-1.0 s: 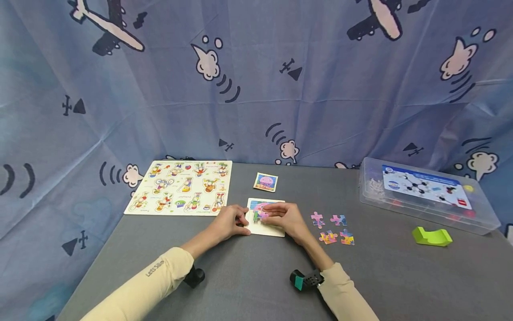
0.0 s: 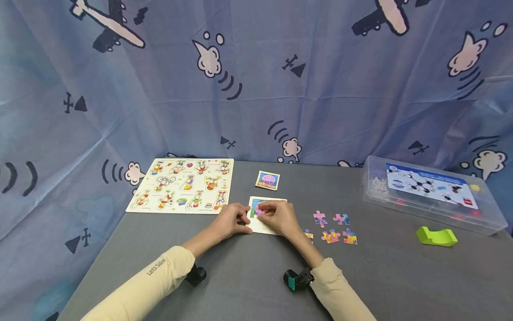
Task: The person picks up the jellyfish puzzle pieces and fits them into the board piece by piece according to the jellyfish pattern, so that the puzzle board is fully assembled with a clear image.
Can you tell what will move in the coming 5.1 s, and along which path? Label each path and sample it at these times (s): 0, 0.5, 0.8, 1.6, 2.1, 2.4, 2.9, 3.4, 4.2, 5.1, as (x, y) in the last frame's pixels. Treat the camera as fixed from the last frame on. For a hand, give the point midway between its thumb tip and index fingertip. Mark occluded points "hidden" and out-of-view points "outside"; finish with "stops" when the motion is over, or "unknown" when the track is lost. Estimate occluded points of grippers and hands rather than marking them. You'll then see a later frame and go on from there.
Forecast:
pink and purple puzzle piece: (320, 218) (320, 218) (320, 218) (320, 218) (320, 218) (320, 218) (320, 218) (317, 215) (310, 216) (288, 214)
right hand: (267, 211) (268, 209) (270, 208) (306, 206) (328, 209) (333, 215) (333, 217) (331, 213) (325, 215) (302, 212)

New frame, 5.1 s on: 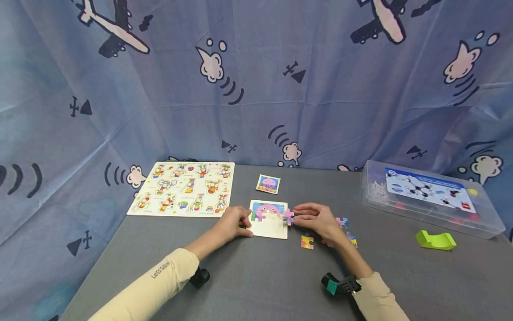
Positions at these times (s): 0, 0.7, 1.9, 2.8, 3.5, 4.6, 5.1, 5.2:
pink and purple puzzle piece: (289, 217) (271, 215) stops
right hand: (303, 215) (286, 213) (280, 216) (279, 210) (317, 206) (353, 219) stops

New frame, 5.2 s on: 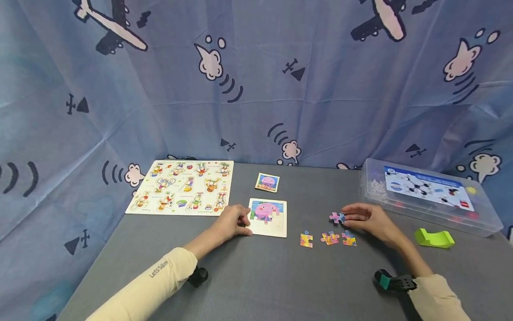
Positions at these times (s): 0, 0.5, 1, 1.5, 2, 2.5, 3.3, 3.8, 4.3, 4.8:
blue and pink puzzle piece: (337, 218) (327, 218) (320, 215) (307, 213) (291, 214) (278, 215) stops
right hand: (351, 217) (342, 216) (335, 214) (321, 212) (306, 212) (293, 214) (289, 214) (288, 213) (299, 211) (320, 225)

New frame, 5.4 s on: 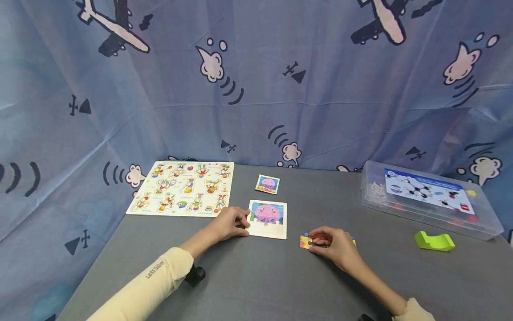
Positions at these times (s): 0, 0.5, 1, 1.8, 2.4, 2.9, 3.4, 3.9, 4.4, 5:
yellow and orange corner puzzle piece: (306, 242) (306, 239) (302, 234) (282, 229) (265, 226) (258, 226) stops
right hand: (317, 242) (317, 239) (315, 233) (295, 228) (277, 225) (269, 224) (266, 226) (265, 222) (262, 223) (269, 219)

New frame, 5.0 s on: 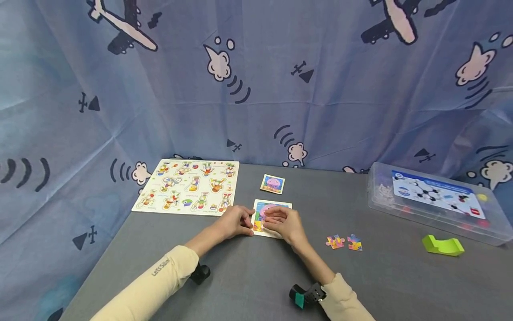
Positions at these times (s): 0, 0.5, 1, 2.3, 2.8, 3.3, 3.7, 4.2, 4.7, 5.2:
orange and pink puzzle piece: (335, 242) (335, 242) (335, 242) (332, 233) (324, 233) (307, 231) (291, 228) (276, 226) (270, 227) (271, 227)
right hand: (274, 219) (313, 219) (347, 228) (344, 231) (336, 230) (319, 228) (303, 226) (288, 224) (281, 226) (281, 226)

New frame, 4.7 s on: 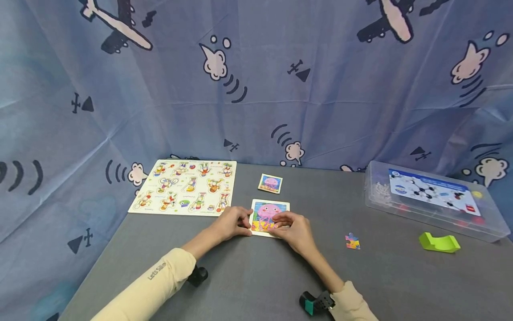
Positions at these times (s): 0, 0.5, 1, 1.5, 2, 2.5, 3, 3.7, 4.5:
blue, purple and yellow corner puzzle piece: (353, 242) (353, 242) (353, 242) (353, 242) (353, 242) (353, 242) (353, 242) (353, 241) (334, 232)
right hand: (279, 225) (279, 226) (279, 223) (277, 224) (277, 225) (296, 216) (343, 221) (364, 240) (347, 231)

